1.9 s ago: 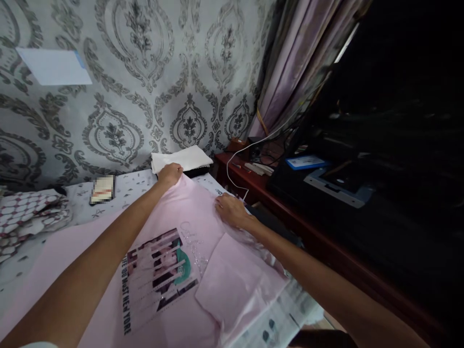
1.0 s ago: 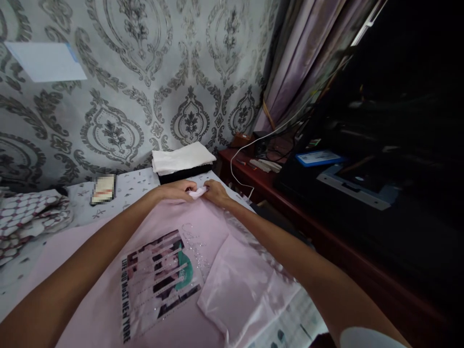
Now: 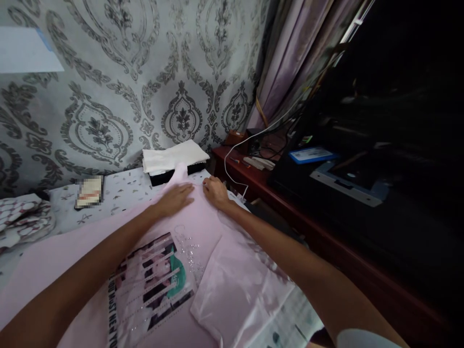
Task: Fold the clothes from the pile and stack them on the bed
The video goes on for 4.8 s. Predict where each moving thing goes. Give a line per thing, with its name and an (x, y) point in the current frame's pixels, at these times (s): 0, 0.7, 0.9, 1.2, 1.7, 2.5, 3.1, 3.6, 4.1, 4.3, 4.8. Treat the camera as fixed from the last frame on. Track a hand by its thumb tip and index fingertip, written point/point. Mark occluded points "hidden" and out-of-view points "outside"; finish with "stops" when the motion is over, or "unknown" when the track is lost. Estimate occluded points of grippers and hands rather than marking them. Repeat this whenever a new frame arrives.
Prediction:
pink T-shirt with graphic print: (144, 276) (148, 275) (148, 275) (148, 275) (147, 275) (147, 276) (147, 276) (146, 282) (139, 292) (141, 286) (147, 291)
left hand: (192, 198)/(195, 188) (202, 188)/(207, 183) (193, 181)/(199, 180) (214, 197)/(212, 197) (213, 209)/(216, 210) (199, 191)/(200, 188) (190, 177)/(195, 178) (216, 237)/(216, 231) (248, 286)/(260, 279) unknown
right hand: (206, 186)/(202, 185) (220, 199)/(212, 195) (224, 203)/(216, 196) (224, 200)/(222, 197) (227, 200)/(224, 201) (223, 208)/(215, 205) (220, 208)/(214, 206) (247, 216)/(235, 212) (269, 265)/(257, 263) (221, 222)/(216, 226) (183, 196)/(178, 193)

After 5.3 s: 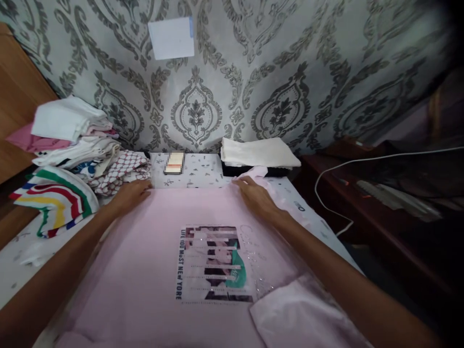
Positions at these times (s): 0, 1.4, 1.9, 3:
pink T-shirt with graphic print: (199, 263) (203, 263) (204, 272) (199, 262)
left hand: (149, 192)/(151, 191) (138, 191)/(137, 190) (128, 199)/(125, 195) (135, 225)/(138, 208)
right hand: (244, 190)/(233, 185) (236, 184)/(232, 177) (131, 229)/(129, 219) (254, 203)/(249, 196)

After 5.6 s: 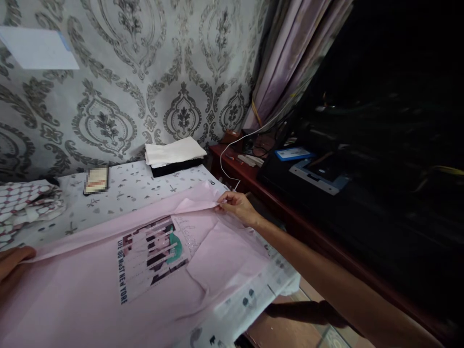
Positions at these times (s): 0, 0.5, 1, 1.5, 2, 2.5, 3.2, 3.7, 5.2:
pink T-shirt with graphic print: (145, 261) (145, 267) (144, 268) (146, 271) (150, 271) (156, 270) (143, 276) (146, 276) (157, 282)
right hand: (217, 204)/(218, 203) (214, 193)/(208, 192) (206, 182)/(210, 186) (197, 191)/(193, 187) (194, 196)/(190, 189) (192, 196)/(190, 189) (192, 189)/(189, 185) (210, 255)/(206, 260) (242, 254)/(241, 228)

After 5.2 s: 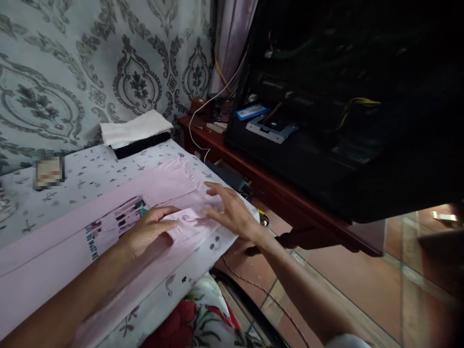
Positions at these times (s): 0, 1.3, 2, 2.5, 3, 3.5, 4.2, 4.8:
pink T-shirt with graphic print: (120, 246) (123, 233) (122, 240) (123, 239) (124, 238) (121, 238) stops
left hand: (181, 223)/(183, 217) (178, 188)/(169, 192) (173, 193)/(170, 193) (170, 190)/(163, 195) stops
right hand: (202, 208)/(201, 188) (225, 199)/(219, 186) (223, 199)/(217, 190) (230, 198)/(222, 187) (234, 189)/(228, 179) (236, 179)/(228, 174) (236, 180)/(225, 176) (227, 195)/(224, 193)

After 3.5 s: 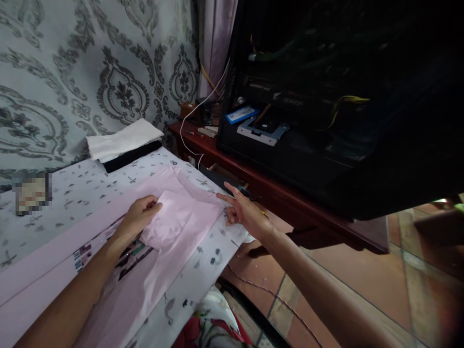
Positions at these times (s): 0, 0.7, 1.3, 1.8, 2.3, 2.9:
right hand: (233, 188)/(224, 182) (233, 188)/(220, 184) (225, 205)/(221, 201) (225, 209)/(223, 212) (226, 211)/(224, 214) (224, 209)/(217, 210)

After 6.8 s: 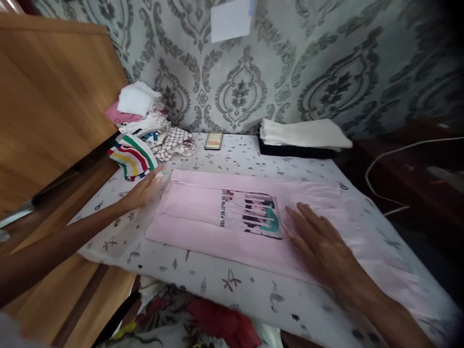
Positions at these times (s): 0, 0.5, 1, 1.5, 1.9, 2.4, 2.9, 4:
pink T-shirt with graphic print: (243, 217) (241, 218) (240, 213) (239, 213) (237, 214) (255, 218) (261, 216) (253, 208)
left hand: (161, 180)/(163, 169) (195, 186)/(193, 172) (223, 201)/(229, 179) (338, 238)/(345, 219) (345, 184)/(350, 183) (349, 216)/(358, 215) (354, 206)/(345, 205) (345, 220)/(349, 218)
right hand: (289, 233)/(282, 209) (196, 249)/(189, 227) (275, 229)/(271, 208) (344, 260)/(352, 240) outside (438, 313)/(424, 306) (446, 311)/(434, 316) (449, 175)/(396, 164)

